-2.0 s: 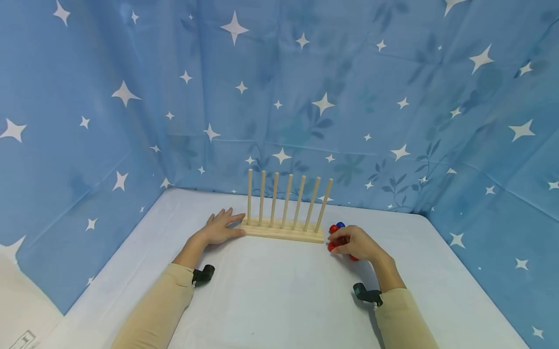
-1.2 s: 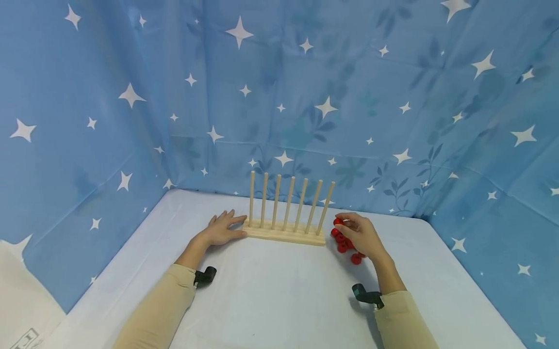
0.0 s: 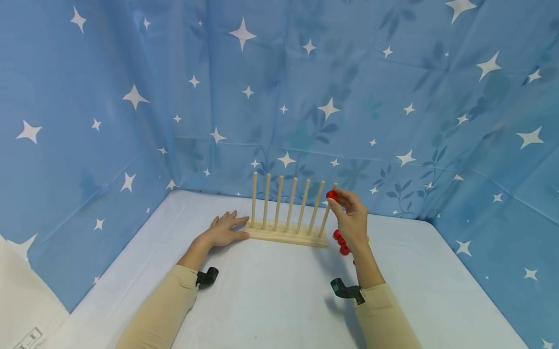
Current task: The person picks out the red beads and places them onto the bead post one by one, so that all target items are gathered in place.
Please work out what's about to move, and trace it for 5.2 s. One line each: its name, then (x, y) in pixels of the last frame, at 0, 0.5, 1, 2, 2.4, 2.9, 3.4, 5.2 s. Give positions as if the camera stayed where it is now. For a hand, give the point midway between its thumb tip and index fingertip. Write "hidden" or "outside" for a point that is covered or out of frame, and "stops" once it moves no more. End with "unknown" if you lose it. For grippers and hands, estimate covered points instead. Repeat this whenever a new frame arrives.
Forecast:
red wooden bead: (332, 196) (319, 191) (306, 188) (281, 178) (276, 176) (269, 173) (261, 171) (257, 172)
right hand: (335, 196) (321, 192) (308, 187) (282, 178) (276, 175) (270, 173) (261, 170) (256, 172)

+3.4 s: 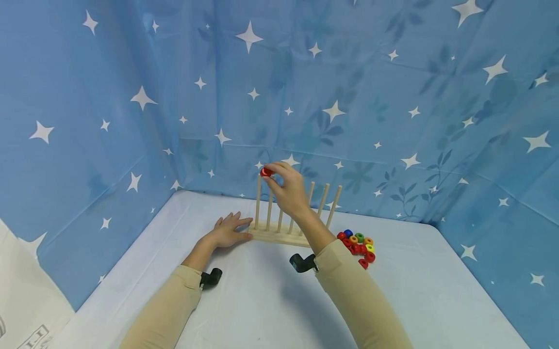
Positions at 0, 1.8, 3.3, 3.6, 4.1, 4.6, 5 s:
red wooden bead: (266, 173) (261, 173) (259, 181) (257, 226) stops
right hand: (266, 172) (261, 173) (262, 176) (263, 175) (269, 172) (281, 175) (290, 183)

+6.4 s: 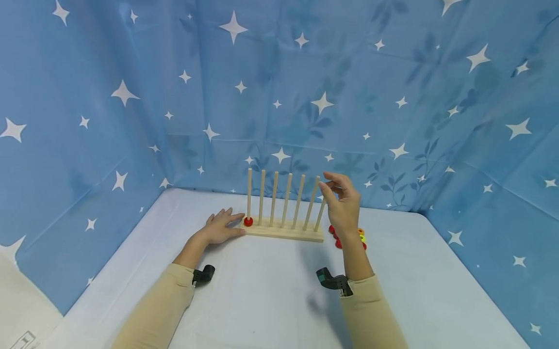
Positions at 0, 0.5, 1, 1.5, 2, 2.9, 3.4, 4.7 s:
right hand: (327, 180) (341, 181) (346, 185) (346, 191) (342, 201) (338, 213) (339, 218) (334, 225)

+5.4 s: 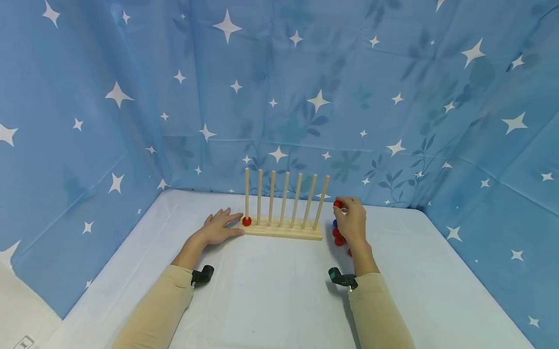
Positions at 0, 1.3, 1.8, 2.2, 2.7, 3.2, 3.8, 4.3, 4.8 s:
red wooden bead: (338, 204) (333, 178) (320, 170) (309, 167) (298, 165) (287, 163) (276, 162) (267, 162) (256, 166)
right hand: (340, 203) (335, 175) (322, 168) (311, 166) (299, 162) (288, 161) (276, 160) (267, 162) (257, 165)

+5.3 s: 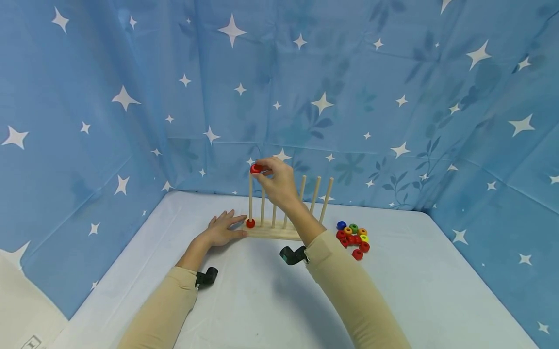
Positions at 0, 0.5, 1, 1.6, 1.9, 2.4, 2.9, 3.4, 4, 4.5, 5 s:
red wooden bead: (256, 169) (252, 169) (251, 169) (251, 170) (251, 170) (251, 218) stops
right hand: (257, 169) (254, 169) (253, 169) (252, 170) (252, 171) (254, 170) (260, 168) (267, 172) (279, 184) (290, 189) (303, 189)

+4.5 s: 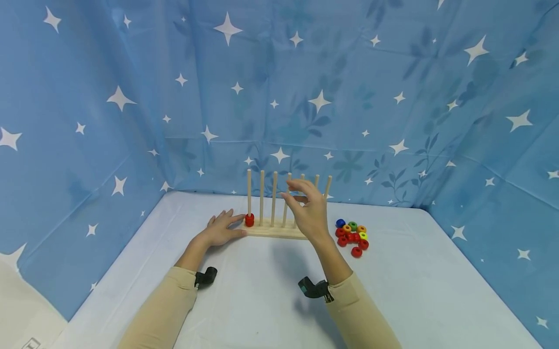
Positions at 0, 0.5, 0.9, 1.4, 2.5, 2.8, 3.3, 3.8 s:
right hand: (288, 188) (301, 188) (316, 185) (331, 187) (344, 201) (346, 207) (344, 221) (343, 225)

